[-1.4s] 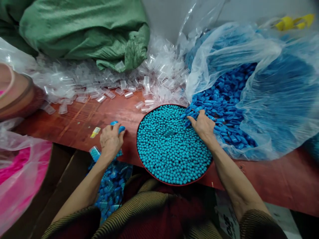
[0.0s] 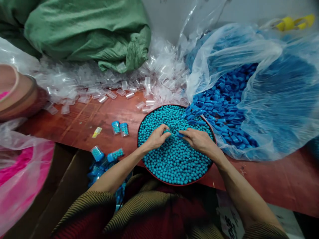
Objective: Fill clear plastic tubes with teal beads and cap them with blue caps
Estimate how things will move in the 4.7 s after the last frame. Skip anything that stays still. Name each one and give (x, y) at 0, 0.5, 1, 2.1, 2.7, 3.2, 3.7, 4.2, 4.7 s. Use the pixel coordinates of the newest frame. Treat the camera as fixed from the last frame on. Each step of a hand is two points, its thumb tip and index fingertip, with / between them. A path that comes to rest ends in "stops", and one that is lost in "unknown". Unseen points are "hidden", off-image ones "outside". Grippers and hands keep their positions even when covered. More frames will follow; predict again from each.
clear tube of teal beads: (168, 133) (172, 133) (172, 136) (173, 140) (140, 132) (124, 135) stops
blue cap: (181, 135) (176, 133) (174, 133) (173, 134) (142, 131) (129, 134) stops
clear tube of teal beads: hidden hidden hidden hidden hidden (165, 129) (170, 129) stops
left hand: (171, 133)/(170, 132) (174, 137)/(174, 126) (174, 137)/(176, 130) (176, 138)/(174, 131) (142, 134)/(142, 128) (165, 131)/(164, 127) (172, 131)/(170, 127) (172, 131)/(172, 130) (174, 129)/(172, 130)
right hand: (182, 136)/(177, 132) (178, 133)/(176, 137) (177, 138)/(173, 139) (166, 147)/(172, 129) (173, 141)/(172, 132) (189, 126)/(190, 124) (187, 127)/(192, 126) (189, 134)/(180, 131) (189, 130)/(185, 131)

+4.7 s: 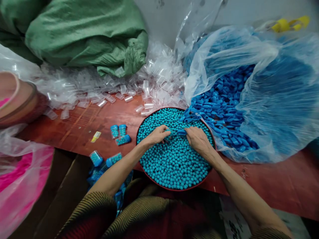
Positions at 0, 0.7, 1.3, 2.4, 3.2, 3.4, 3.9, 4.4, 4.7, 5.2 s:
bead-filled tube with blue cap: (123, 130) (123, 130) (123, 130) (123, 130) (123, 130) (123, 130) (118, 128) (108, 133) hidden hidden
bead-filled tube with blue cap: (115, 131) (115, 131) (115, 131) (115, 131) (115, 131) (115, 131) (110, 131) (104, 133) hidden hidden
clear tube of teal beads: (170, 133) (174, 135) (173, 138) (174, 140) (141, 134) (120, 134) hidden hidden hidden hidden
blue cap: (182, 133) (177, 132) (174, 136) (173, 134) (144, 133) (122, 132) hidden hidden hidden hidden
left hand: (173, 133)/(171, 133) (178, 137)/(177, 127) (176, 139)/(174, 133) (176, 141)/(175, 130) (144, 137)/(144, 130) (124, 134)/(124, 126) (130, 138)/(131, 132) (120, 137)/(118, 130) (104, 155)/(103, 153) (133, 143)/(130, 134)
right hand: (188, 133)/(185, 134) (181, 135)/(176, 132) (180, 141)/(177, 132) (168, 152)/(172, 129) (167, 151)/(165, 135) (177, 142)/(174, 135) (164, 173)/(158, 164) (165, 167)/(160, 159) (163, 168)/(158, 159) (173, 165)/(168, 153)

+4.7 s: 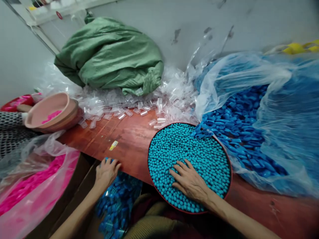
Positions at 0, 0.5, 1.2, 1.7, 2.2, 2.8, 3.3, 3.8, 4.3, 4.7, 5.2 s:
bunch of clear plastic tubes: hidden hidden hidden (176, 110) (172, 111) (178, 112) (182, 129) (179, 131) (181, 141) (184, 149) (184, 153)
left hand: (120, 162)/(118, 160) (146, 154)/(145, 144) (151, 151)/(151, 142) (150, 141)/(150, 137) (164, 107)/(166, 110) (173, 106)/(174, 109) (182, 124)/(185, 120) (172, 125)/(173, 122) (174, 139)/(176, 136) (179, 155)/(182, 151) (182, 156)/(181, 151)
right hand: (174, 183)/(169, 172) (184, 181)/(179, 167) (186, 167)/(185, 153) (184, 166)/(180, 154) (181, 105)/(179, 109) (183, 104)/(182, 101) (184, 125)/(180, 124) (187, 133)/(184, 130) (189, 147)/(187, 141) (188, 151)/(185, 148) (187, 156)/(183, 150)

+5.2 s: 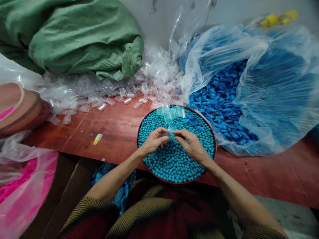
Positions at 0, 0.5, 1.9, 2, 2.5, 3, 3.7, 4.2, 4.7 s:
bunch of clear plastic tubes: (171, 135) (172, 149) (168, 138) (169, 140) (169, 141) (171, 138) (171, 140) (173, 140) (174, 137)
left hand: (170, 139)/(170, 134) (170, 150)/(171, 147) (168, 146)/(167, 138) (169, 146)/(169, 137) (169, 146)/(169, 138) (168, 146)/(170, 135) (169, 146)/(170, 135) (170, 147)/(171, 133) (171, 144)/(174, 128)
right hand: (175, 138)/(171, 133) (175, 148)/(174, 149) (173, 131)/(172, 130) (175, 136)/(172, 138) (170, 114)/(171, 110) (175, 133)/(175, 136) (173, 115)/(171, 111) (175, 126)/(173, 129) (173, 124)/(172, 116)

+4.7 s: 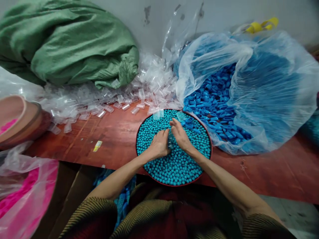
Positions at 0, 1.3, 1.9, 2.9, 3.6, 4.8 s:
bunch of clear plastic tubes: (170, 141) (167, 142) (165, 140) (164, 150) (166, 144) (165, 143)
left hand: (168, 148)/(170, 132) (173, 151)/(161, 127) (163, 147)/(162, 134) (165, 154)/(162, 150) (162, 153)/(165, 146) (164, 149)/(165, 133)
right hand: (169, 128)/(167, 120) (172, 142)/(170, 130) (172, 138)/(170, 137) (167, 149)/(166, 146) (171, 141)/(167, 136) (170, 140)/(164, 140)

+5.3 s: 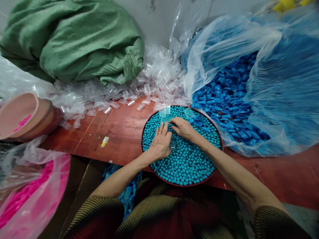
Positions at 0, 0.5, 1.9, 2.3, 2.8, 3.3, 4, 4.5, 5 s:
bunch of clear plastic tubes: (172, 139) (171, 139) (162, 140) (165, 139) (170, 137) (169, 135) (166, 138) (172, 137) (174, 140)
left hand: (169, 148)/(171, 137) (168, 147)/(170, 134) (160, 148)/(162, 131) (164, 147)/(165, 130) (176, 144)/(171, 126) (175, 144)/(173, 128) (171, 142)/(169, 134) (173, 145)/(171, 141) (175, 146)/(174, 142)
right hand: (170, 125)/(167, 122) (169, 128)/(168, 127) (177, 145)/(174, 137) (186, 125)/(184, 123) (184, 121)/(178, 123) (173, 128)/(170, 122) (168, 131)/(166, 123) (193, 120)/(192, 115) (188, 126)/(187, 123)

